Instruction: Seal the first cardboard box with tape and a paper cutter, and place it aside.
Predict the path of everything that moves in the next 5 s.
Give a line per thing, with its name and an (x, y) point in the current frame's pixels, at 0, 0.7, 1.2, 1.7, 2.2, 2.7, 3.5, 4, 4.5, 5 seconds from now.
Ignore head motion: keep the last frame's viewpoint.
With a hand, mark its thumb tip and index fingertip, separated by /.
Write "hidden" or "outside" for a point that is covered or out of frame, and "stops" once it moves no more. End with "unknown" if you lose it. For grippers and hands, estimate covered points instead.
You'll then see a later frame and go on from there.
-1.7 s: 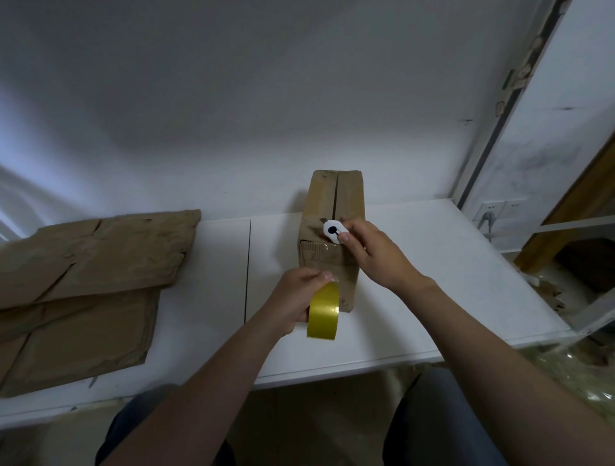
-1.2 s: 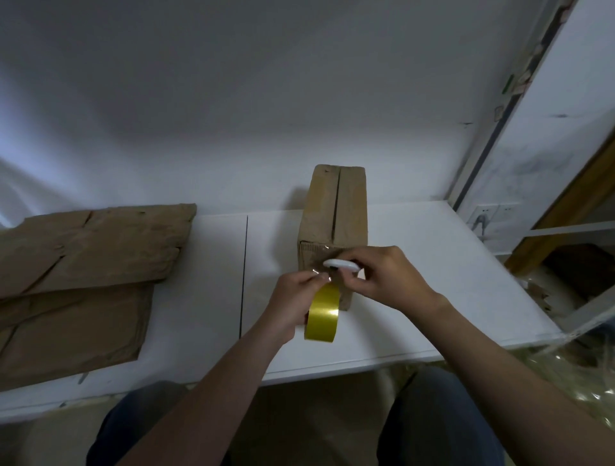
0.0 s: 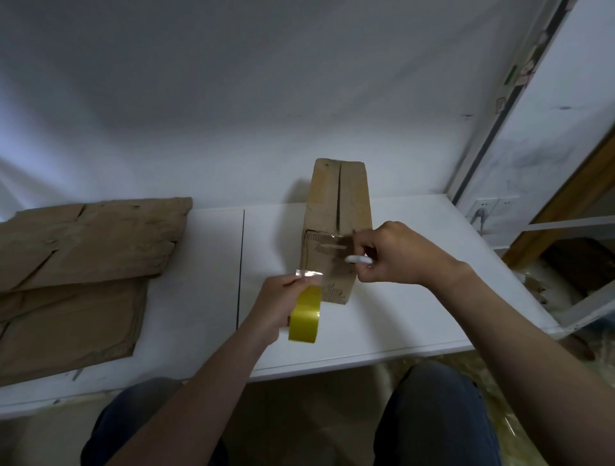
yellow tape roll: (305, 313) (289, 248) (289, 249) (285, 252) (270, 255) (296, 252) (352, 243) (393, 243) (409, 239) (394, 234)
small white paper cutter: (358, 259) (389, 273) (382, 298) stops
left hand: (319, 275)/(314, 279) (317, 216)/(296, 214) (314, 216)/(295, 213) (309, 218)/(292, 215) (274, 211)/(280, 226) (285, 216)/(300, 227) (303, 203)/(301, 203) (294, 205)/(297, 205) (282, 209)/(281, 210) (279, 214)/(282, 214)
right hand: (357, 262)/(371, 260) (390, 269)/(398, 281) (382, 240)/(379, 227) (321, 247)/(322, 220) (323, 251)/(327, 205) (280, 269)/(309, 236) (349, 248)/(341, 214) (382, 253)/(379, 219) (395, 251)/(392, 227) (383, 246)/(378, 231)

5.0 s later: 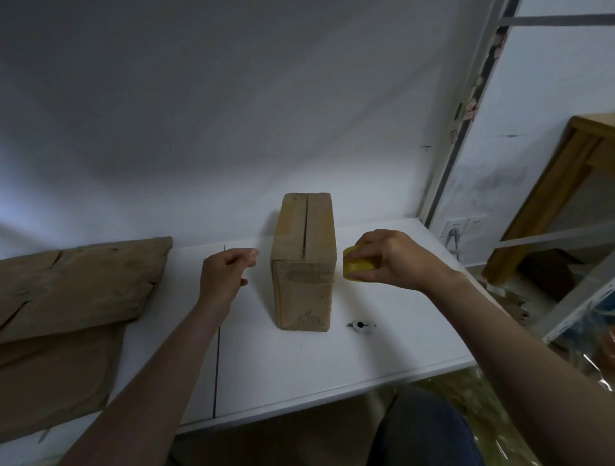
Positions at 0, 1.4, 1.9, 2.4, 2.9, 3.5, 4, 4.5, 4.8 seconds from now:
brown cardboard box: (304, 261) (302, 256) (305, 257) (274, 270) (277, 273) (271, 273) (273, 263) (278, 261) (279, 262)
yellow tape roll: (361, 263) (342, 269) (342, 274) (321, 278) (316, 280) (316, 289) (303, 296) (297, 297) (304, 302)
left hand: (252, 251)/(255, 251) (305, 246)/(266, 238) (289, 244)/(243, 240) (260, 252)/(246, 272) (271, 285)/(249, 277) (235, 288)/(234, 286) (244, 281)/(219, 257) (268, 278)/(262, 260) (268, 279)/(261, 260)
right hand: (352, 276)/(347, 261) (331, 279)/(329, 264) (330, 282)/(327, 268) (309, 288)/(305, 270) (281, 292)/(300, 262) (290, 285)/(286, 263) (273, 294)/(278, 260) (283, 308)/(294, 276) (284, 306)/(293, 278)

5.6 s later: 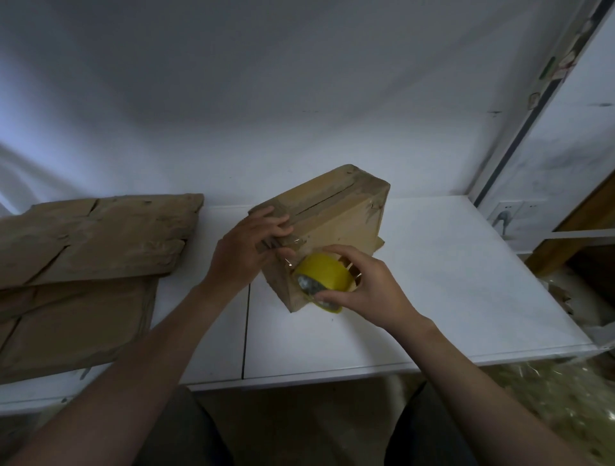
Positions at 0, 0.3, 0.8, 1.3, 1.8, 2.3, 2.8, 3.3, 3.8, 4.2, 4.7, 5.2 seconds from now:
yellow tape roll: (323, 280) (306, 279) (307, 283) (300, 280) (302, 286) (304, 280) (304, 282) (303, 290) (305, 303) (304, 303) (298, 301) (294, 303)
small white paper cutter: (400, 307) (400, 307) (400, 307) (400, 307) (400, 307) (379, 296) (294, 238) (289, 241) (296, 254) (288, 259) (313, 254) (308, 258)
left hand: (293, 250)/(288, 229) (287, 243)/(279, 222) (287, 247)/(283, 227) (266, 268)/(268, 270) (294, 264)/(278, 260) (296, 256)/(279, 254) (293, 254)/(283, 253) (295, 259)/(290, 260) (297, 269)/(298, 270) (294, 268)/(295, 269) (290, 270)/(296, 268) (285, 270)/(290, 273)
right hand: (314, 296)/(321, 249) (295, 300)/(302, 255) (298, 298)/(306, 257) (288, 303)/(303, 258) (397, 290)/(397, 287) (375, 298)/(381, 289) (295, 239)/(283, 228) (293, 241)/(284, 230) (297, 258)/(284, 252) (290, 268)/(294, 267) (327, 265)/(323, 257) (315, 270)/(316, 260)

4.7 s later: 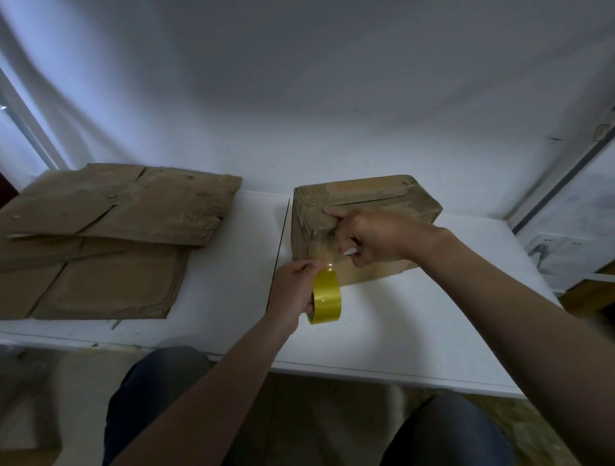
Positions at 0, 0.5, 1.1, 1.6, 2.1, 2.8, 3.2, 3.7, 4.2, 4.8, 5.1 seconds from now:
brown cardboard box: (365, 226) (364, 227) (364, 228) (364, 229) (365, 228) (362, 228) (362, 227) (361, 227) (363, 228) (333, 236) (329, 243)
yellow tape roll: (324, 295) (320, 296) (310, 310) (290, 235) (288, 236) (285, 238) (283, 239) (282, 240) (285, 229) (312, 248) (307, 245)
small white paper cutter: (350, 251) (344, 254) (349, 256) (357, 215) (361, 204) (365, 193) (365, 193) (365, 193) (374, 189) (386, 199) (388, 207)
left hand: (321, 263)/(326, 262) (316, 263)/(320, 266) (310, 276)/(309, 277) (318, 198)/(295, 195) (320, 205)/(295, 203) (318, 205)/(291, 203) (314, 203)/(285, 204) (315, 203)/(284, 206) (318, 200)/(286, 200) (317, 231)/(308, 208) (324, 242)/(304, 212)
right hand: (359, 265)/(358, 255) (347, 267)/(350, 257) (355, 266)/(358, 259) (351, 223)/(360, 217) (334, 201)/(333, 201) (323, 242)/(333, 208) (319, 246)/(337, 213) (315, 232)/(324, 212) (368, 193)/(382, 191) (384, 199)/(395, 213) (383, 208)/(392, 223)

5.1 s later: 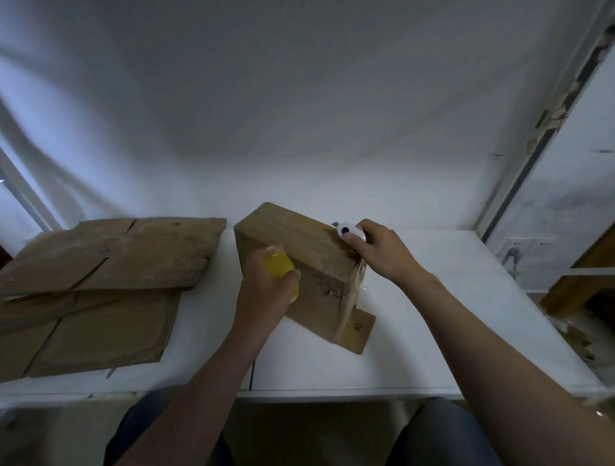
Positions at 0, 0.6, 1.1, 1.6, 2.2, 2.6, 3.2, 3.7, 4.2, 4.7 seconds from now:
yellow tape roll: (282, 273) (263, 241) (265, 263) (251, 286) (305, 288) (317, 276) (340, 285) (373, 279) (359, 276) (354, 280)
small white paper cutter: (350, 232) (336, 248) (370, 266) (370, 339) (375, 339) stops
left hand: (296, 268)/(277, 245) (290, 271)/(278, 226) (275, 272)/(271, 235) (259, 277)/(255, 245) (291, 263)/(302, 254) (286, 249)/(288, 253) (263, 256)/(265, 263) (240, 267)/(241, 271) (243, 277)/(243, 280) (268, 279)/(273, 277)
right hand: (346, 233)/(356, 245) (330, 248)/(343, 264) (370, 263)/(374, 282) (366, 339)/(381, 349) (283, 304)/(307, 245) (316, 295)/(306, 262) (337, 289)/(328, 255) (359, 292)/(350, 268) (351, 289)/(337, 267) (345, 294)/(333, 276)

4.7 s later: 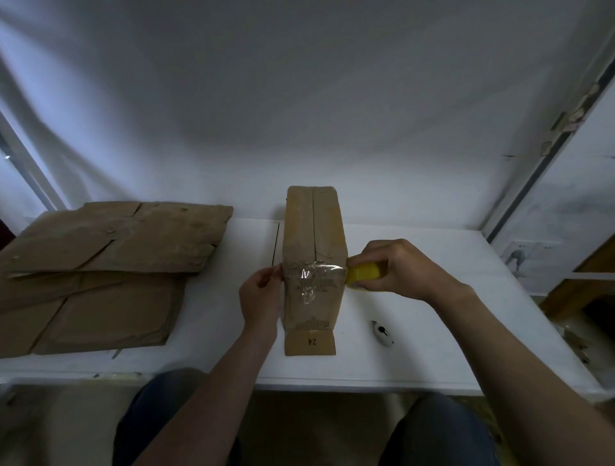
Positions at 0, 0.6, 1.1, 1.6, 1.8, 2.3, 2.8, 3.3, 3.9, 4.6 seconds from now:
brown cardboard box: (313, 264) (299, 255) (300, 252) (297, 254) (296, 254) (292, 262) (291, 261) (288, 259) (317, 248) (329, 245)
yellow tape roll: (365, 273) (341, 269) (336, 266) (336, 266) (338, 268) (334, 268) (331, 269) (320, 268) (340, 250) (349, 269)
left hand: (278, 268)/(284, 266) (266, 240)/(276, 265) (312, 246)/(256, 221) (267, 238)/(262, 238) (259, 241)/(260, 233) (307, 264)/(252, 234) (262, 270)/(253, 261) (270, 278)/(262, 260) (310, 236)/(306, 225) (316, 243)/(319, 236)
right hand: (356, 286)/(345, 268) (329, 280)/(324, 261) (321, 278)/(335, 238) (322, 281)/(334, 241) (325, 284)/(331, 243) (306, 280)/(315, 251) (313, 275)/(318, 253) (305, 272)/(312, 249) (329, 266)/(334, 233) (336, 280)/(346, 258)

